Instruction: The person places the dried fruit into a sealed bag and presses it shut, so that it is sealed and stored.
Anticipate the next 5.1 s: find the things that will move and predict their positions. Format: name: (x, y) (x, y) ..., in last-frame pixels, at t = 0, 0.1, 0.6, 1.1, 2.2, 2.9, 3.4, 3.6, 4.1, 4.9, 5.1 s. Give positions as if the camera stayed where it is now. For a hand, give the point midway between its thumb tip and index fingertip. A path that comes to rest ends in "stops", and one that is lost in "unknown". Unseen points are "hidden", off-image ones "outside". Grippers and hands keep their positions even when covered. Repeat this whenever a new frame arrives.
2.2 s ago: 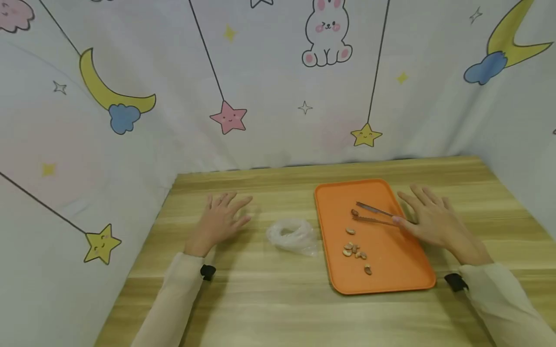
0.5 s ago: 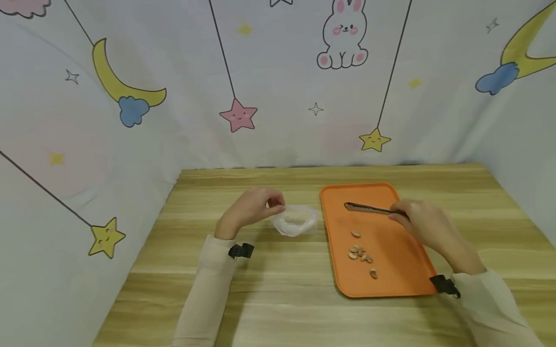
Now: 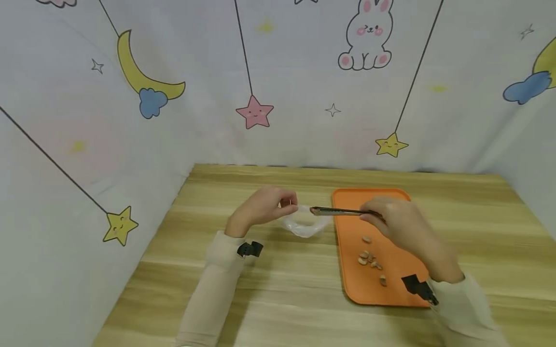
metal tongs: (347, 212) (344, 214) (351, 210) (376, 209) (391, 227) (371, 211) (352, 218) (355, 217) (395, 223) (399, 250) (397, 251)
brown cashew: (314, 210) (310, 212) (306, 222) hidden hidden hidden hidden hidden hidden hidden hidden
tan cashew: (367, 239) (367, 239) (367, 239) (367, 239) (362, 231) (338, 213) (315, 226) hidden hidden hidden hidden
right hand: (354, 217) (349, 218) (355, 214) (380, 213) (393, 229) (377, 216) (356, 219) (359, 218) (399, 226) (401, 252) (398, 254)

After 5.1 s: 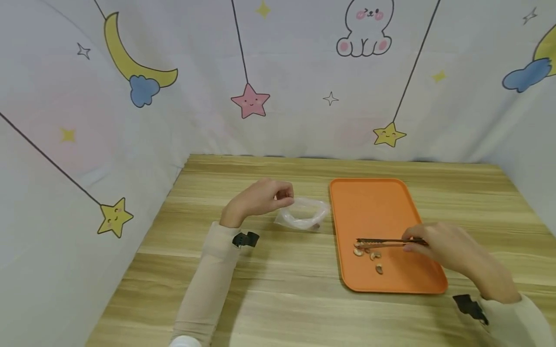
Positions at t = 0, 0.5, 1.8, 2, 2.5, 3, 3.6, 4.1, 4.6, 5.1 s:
metal tongs: (394, 242) (391, 228) (344, 206) (353, 205) (377, 221) (390, 242) (393, 252) (387, 231) (355, 211) (338, 207)
tan cashew: (361, 244) (356, 226) hidden hidden hidden hidden hidden hidden hidden hidden
pale cashew: (357, 253) (357, 253) (357, 253) (357, 253) (357, 253) (357, 253) (357, 251) (351, 230) (318, 211) (300, 208)
right hand: (395, 245) (394, 232) (347, 210) (357, 210) (379, 225) (391, 243) (393, 252) (389, 234) (357, 213) (340, 208)

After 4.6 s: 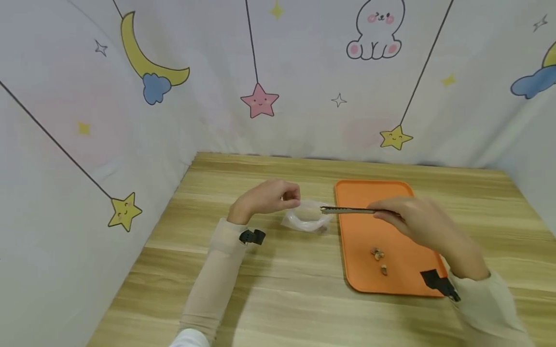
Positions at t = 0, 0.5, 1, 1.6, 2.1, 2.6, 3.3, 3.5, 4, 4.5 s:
metal tongs: (362, 211) (346, 207) (355, 208) (385, 218) (407, 239) (411, 249) (407, 238) (412, 243) (396, 224) (357, 198)
pale cashew: (325, 210) (308, 207) hidden hidden hidden hidden hidden hidden hidden hidden
brown cashew: (375, 252) (375, 252) (375, 252) (375, 252) (375, 252) (374, 250) (375, 246) (375, 245) (357, 222) (318, 199)
right hand: (365, 213) (348, 208) (357, 210) (386, 221) (407, 241) (411, 248) (408, 239) (412, 243) (398, 224) (364, 200)

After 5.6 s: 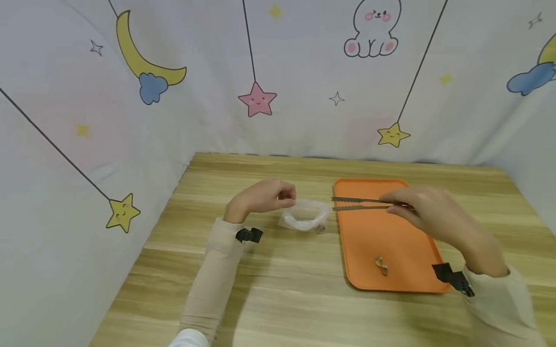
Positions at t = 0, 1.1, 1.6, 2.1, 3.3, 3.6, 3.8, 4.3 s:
metal tongs: (374, 204) (417, 259) (413, 245) (378, 210) (353, 196) (368, 211) (383, 223) (417, 258)
tan cashew: (380, 262) (380, 262) (375, 242) (339, 209) hidden hidden hidden hidden
right hand: (377, 207) (419, 259) (415, 245) (382, 212) (358, 198) (372, 214) (388, 226) (422, 261)

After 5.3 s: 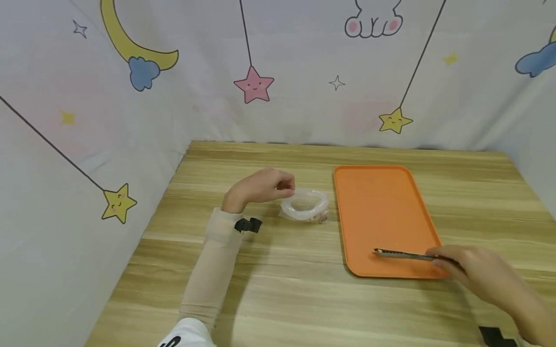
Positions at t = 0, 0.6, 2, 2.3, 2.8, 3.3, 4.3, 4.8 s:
clear plastic zip bag: (305, 206) (308, 209) (308, 209) (309, 209) (308, 209) (311, 206) (308, 192) (326, 174)
metal tongs: (417, 256) (373, 209) (386, 198) (402, 215) (412, 227) (421, 228) stops
brown cashew: (378, 253) (332, 211) hidden hidden hidden hidden hidden hidden
left hand: (287, 193) (290, 196) (290, 197) (290, 197) (290, 196) (290, 189) (287, 175) (288, 175)
right hand: (419, 257) (376, 210) (387, 201) (403, 215) (410, 228) (370, 194) (328, 179) (352, 160)

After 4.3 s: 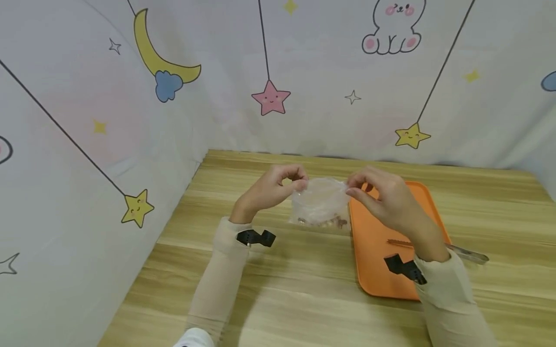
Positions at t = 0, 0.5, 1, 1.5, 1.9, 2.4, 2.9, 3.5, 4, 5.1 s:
clear plastic zip bag: (321, 203) (340, 187) (348, 180) (352, 167) (350, 164) (349, 165) (340, 188) (334, 198) (316, 176) (315, 162)
left hand: (301, 186) (303, 186) (309, 196) (297, 188) (286, 183) (297, 183) (303, 173) (307, 178) (280, 153) (257, 144)
right hand: (342, 191) (367, 173) (378, 168) (401, 159) (408, 156) (397, 160) (373, 172) (364, 177) (350, 185) (366, 196)

